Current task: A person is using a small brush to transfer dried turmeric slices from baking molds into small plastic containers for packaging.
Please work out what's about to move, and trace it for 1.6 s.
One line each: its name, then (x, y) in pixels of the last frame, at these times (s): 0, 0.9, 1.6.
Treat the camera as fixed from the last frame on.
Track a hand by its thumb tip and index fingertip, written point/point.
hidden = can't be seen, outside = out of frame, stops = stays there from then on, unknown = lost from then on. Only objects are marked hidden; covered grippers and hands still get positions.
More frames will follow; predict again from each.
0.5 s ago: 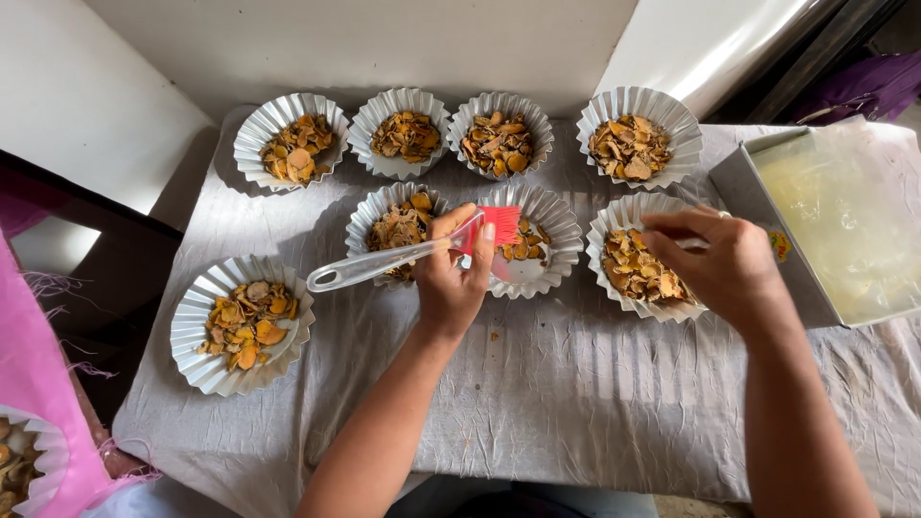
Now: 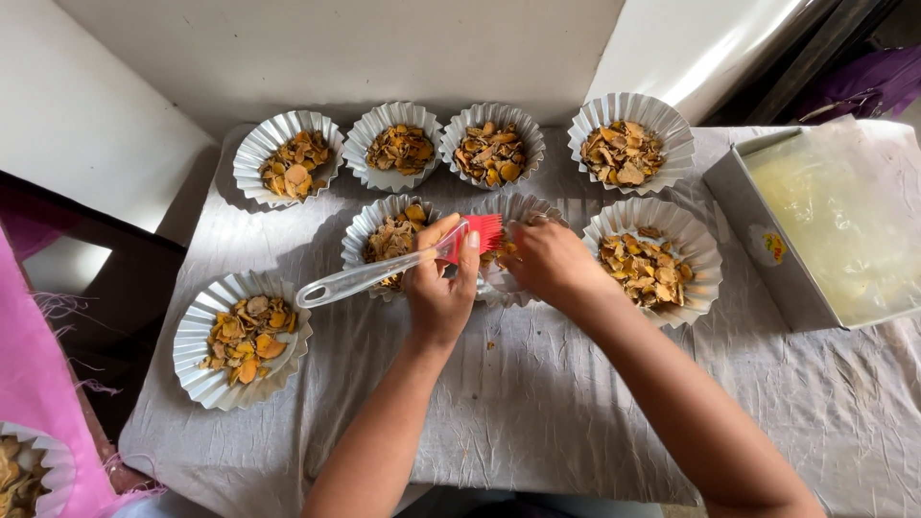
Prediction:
right hand: (505, 269)/(515, 251) (526, 226)/(522, 212) (512, 280)/(525, 256)

